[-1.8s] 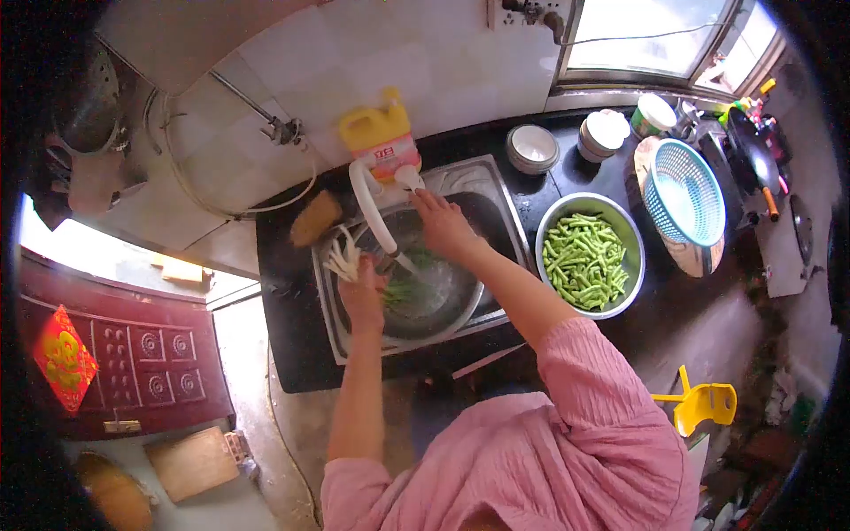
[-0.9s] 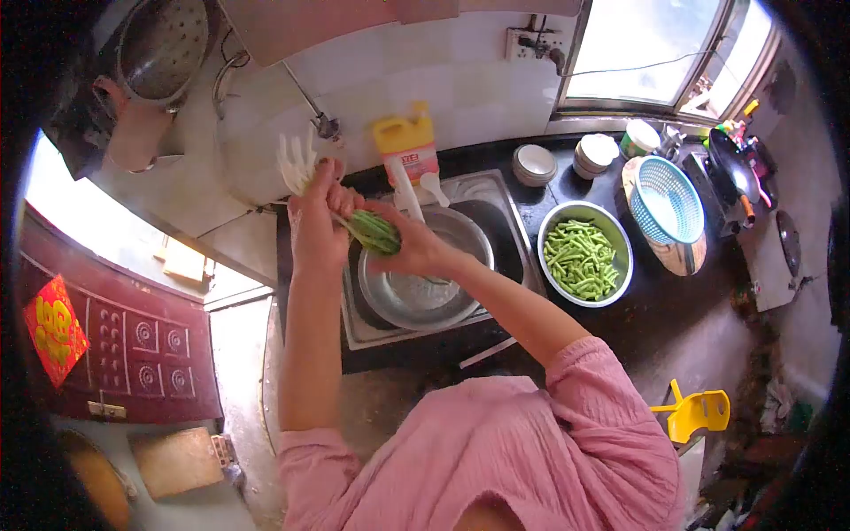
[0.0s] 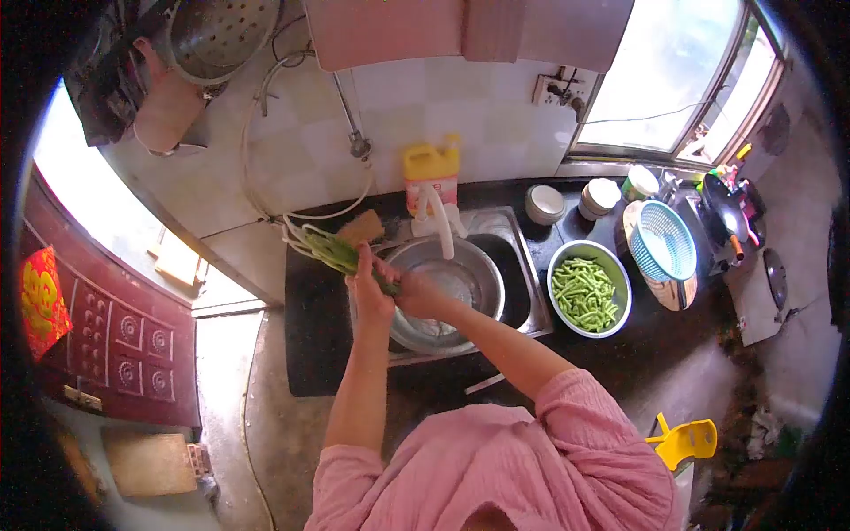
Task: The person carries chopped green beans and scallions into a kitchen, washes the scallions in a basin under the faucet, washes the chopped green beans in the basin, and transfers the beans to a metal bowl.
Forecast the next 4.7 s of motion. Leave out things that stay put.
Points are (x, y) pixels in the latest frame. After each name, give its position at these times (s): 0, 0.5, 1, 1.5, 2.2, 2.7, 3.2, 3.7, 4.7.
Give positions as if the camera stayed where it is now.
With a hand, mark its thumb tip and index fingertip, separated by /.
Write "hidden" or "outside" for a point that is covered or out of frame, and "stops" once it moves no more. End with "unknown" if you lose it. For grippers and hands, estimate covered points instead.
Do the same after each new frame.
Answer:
bunch of scallions: (345, 256) (378, 259) (377, 259) (356, 255) (463, 230) (679, 258) (728, 267) (685, 274) (693, 284)
left hand: (369, 245)/(374, 256) (391, 259)/(387, 264) (389, 256)/(387, 267) (362, 237)/(369, 241) (441, 277)/(427, 250) (392, 292)/(394, 290) (534, 243)/(540, 243) (674, 241)/(676, 240) (558, 313)/(542, 308)
right hand: (396, 295)/(389, 280) (403, 315)/(406, 314) (409, 313)/(411, 309) (422, 307)/(416, 290) (447, 219)/(437, 222) (725, 231)/(718, 238) (725, 265)/(721, 264) (699, 274)/(697, 258) (697, 243)/(693, 247)

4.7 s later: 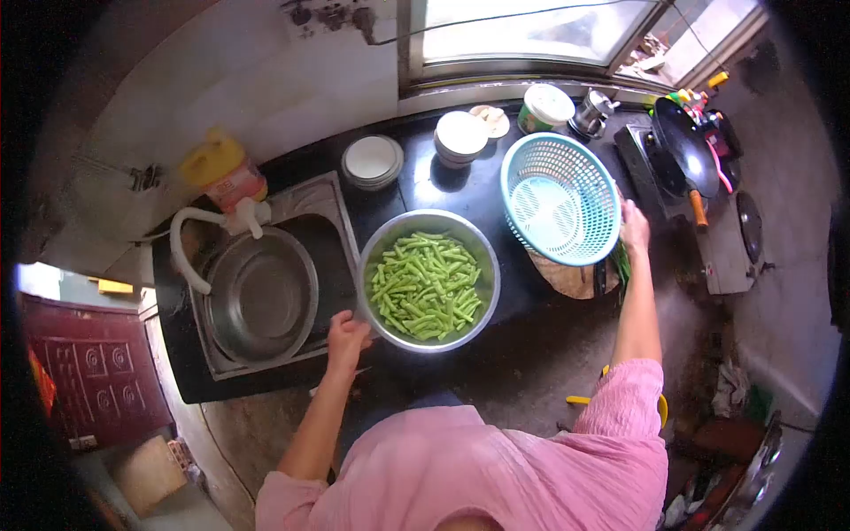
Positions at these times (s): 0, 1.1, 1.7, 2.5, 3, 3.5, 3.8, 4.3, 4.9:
shiny metal bowl: (428, 280) (186, 330) (165, 309) (215, 329) (228, 331) (231, 313) (217, 299) (204, 308) (261, 320)
chopped green beans: (425, 285) (184, 337) (226, 316) (255, 298) (269, 290) stops
left hand: (369, 324)/(356, 312) (170, 349)/(161, 341) (170, 336)/(146, 313) (210, 359)/(202, 346) (209, 360)/(213, 353) (212, 345)/(214, 334) (194, 337)/(174, 316) (192, 352)/(180, 337) (237, 329)/(220, 313)
right hand: (630, 202)/(625, 205) (390, 299)/(387, 307) (326, 317)/(329, 325) (232, 269)/(237, 270) (254, 282)/(249, 267) (291, 311)/(291, 311) (266, 314)/(265, 314) (257, 296)/(268, 290) (287, 328)/(293, 306)

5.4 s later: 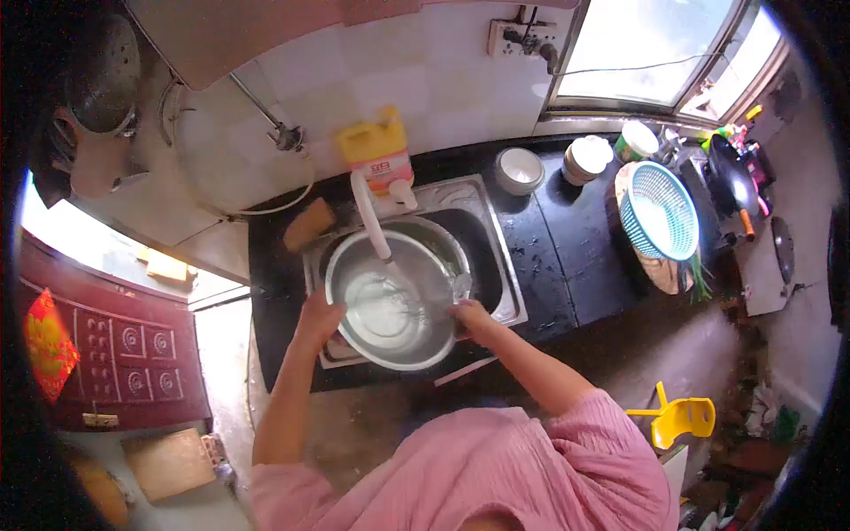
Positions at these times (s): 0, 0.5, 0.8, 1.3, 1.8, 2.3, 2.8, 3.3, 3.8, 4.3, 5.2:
shiny metal bowl: (392, 299) (359, 269) (380, 263) (376, 288) (268, 272) (241, 320) (252, 271) stops
chopped green beans: (419, 277) (419, 277) (419, 277) (419, 277) (419, 277) (395, 285) (394, 286) (396, 283) (393, 277) (390, 280) (386, 278)
left hand: (349, 304)/(346, 290) (345, 324)/(312, 302) (348, 313)/(320, 287) (319, 301)/(311, 277) (257, 318)/(240, 294) (269, 367)/(262, 366) (353, 322)/(343, 305) (392, 302)/(377, 287) (375, 285)/(365, 254) (388, 281)/(380, 271) (387, 287)/(371, 266)
right hand: (447, 306)/(441, 303) (381, 321)/(379, 309) (382, 338)/(371, 329) (401, 287)/(394, 265) (391, 290)/(402, 286) (419, 297)/(424, 279) (434, 291)/(446, 271) (405, 278)/(415, 270) (419, 276)/(426, 252) (408, 270)/(412, 257) (407, 286)/(410, 267)

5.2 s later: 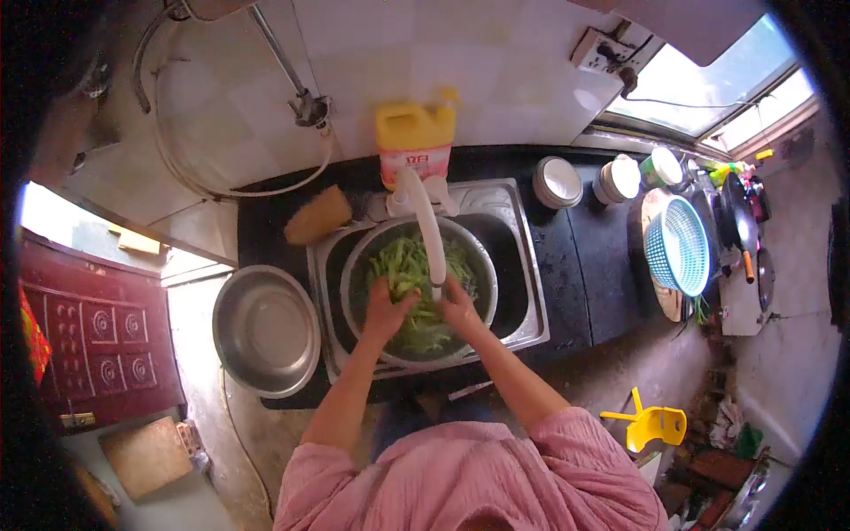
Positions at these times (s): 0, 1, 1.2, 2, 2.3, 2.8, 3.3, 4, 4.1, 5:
left hand: (418, 304)/(396, 276) (412, 286)/(391, 267) (412, 306)/(386, 276) (407, 289)/(388, 244) (427, 311)/(409, 270) (419, 306)/(409, 278) (440, 304)/(429, 276) (401, 308)/(372, 290) (404, 305)/(371, 291) (393, 284)/(374, 265)
right hand: (434, 299)/(437, 277) (431, 294)/(436, 263) (454, 305)/(455, 279) (456, 301)/(462, 276) (445, 283)/(457, 270) (421, 309)/(430, 280) (463, 302)/(453, 302) (448, 282)/(449, 258) (453, 275)/(460, 252) (465, 298)/(471, 280)

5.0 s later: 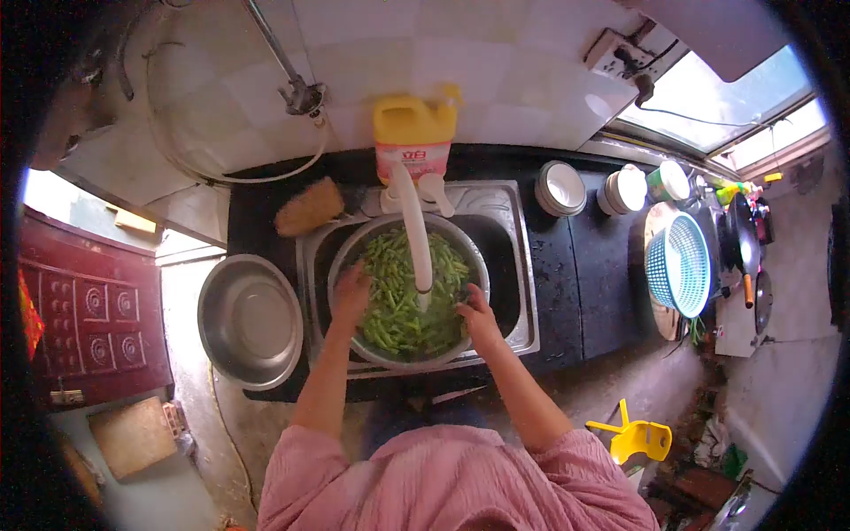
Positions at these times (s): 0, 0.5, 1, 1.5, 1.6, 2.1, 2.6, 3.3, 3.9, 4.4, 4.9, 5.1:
large steel wash basin: (408, 291) (408, 291) (408, 291) (408, 291) (408, 291) (408, 291) (408, 291) (408, 291) (412, 291) (426, 289) (429, 287) (452, 286)
chopped green beans: (409, 292) (405, 292) (407, 292) (405, 292) (405, 292) (405, 285) (392, 293) (376, 301) (407, 294) (420, 290) (419, 290) (430, 290)
left hand: (381, 283)/(363, 262) (410, 291)/(396, 280) (386, 285)/(355, 256) (408, 295)/(395, 280) (405, 300)/(391, 278) (422, 321)/(397, 297) (361, 333)/(358, 311) (363, 346)/(360, 332) (342, 306)/(338, 308) (352, 318)/(352, 321) (363, 329)/(363, 331) (382, 328)/(376, 324)
right hand: (455, 303)/(463, 283) (432, 290)/(437, 277) (448, 277)/(461, 248) (424, 283)/(424, 258) (423, 289)/(420, 264) (432, 304)/(435, 288) (423, 326)/(418, 303) (400, 299)/(399, 294) (487, 256)/(487, 256) (501, 243)/(492, 245) (493, 242)/(495, 244) (494, 247)/(498, 236)

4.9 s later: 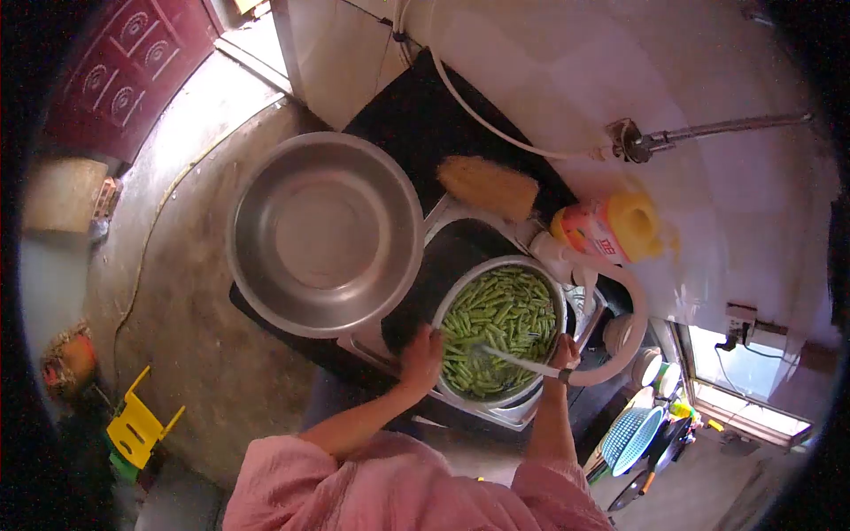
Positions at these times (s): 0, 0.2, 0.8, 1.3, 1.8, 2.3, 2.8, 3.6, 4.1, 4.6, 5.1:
chopped green beans: (498, 332) (496, 333) (497, 330) (497, 329) (506, 334) (497, 332) (510, 335) (491, 345) (476, 347) (487, 343) (506, 348)
left hand: (438, 336)/(431, 333) (424, 326)/(418, 316) (424, 309)/(423, 302) (420, 297)/(419, 289) (507, 349)/(504, 337) (491, 361)/(492, 307) (500, 353)/(518, 331) (523, 318)/(547, 290) (492, 328)/(493, 294) (510, 331)/(495, 302) (539, 348)/(524, 315)
right hand: (565, 336)/(563, 337) (562, 340)/(574, 336) (492, 352)/(498, 335) (480, 353)/(484, 334) (523, 368)/(517, 351) (521, 365)/(533, 352) (524, 363)/(542, 340) (544, 332)/(563, 312) (527, 344)/(530, 325) (538, 331)/(528, 321) (560, 343)/(548, 329)

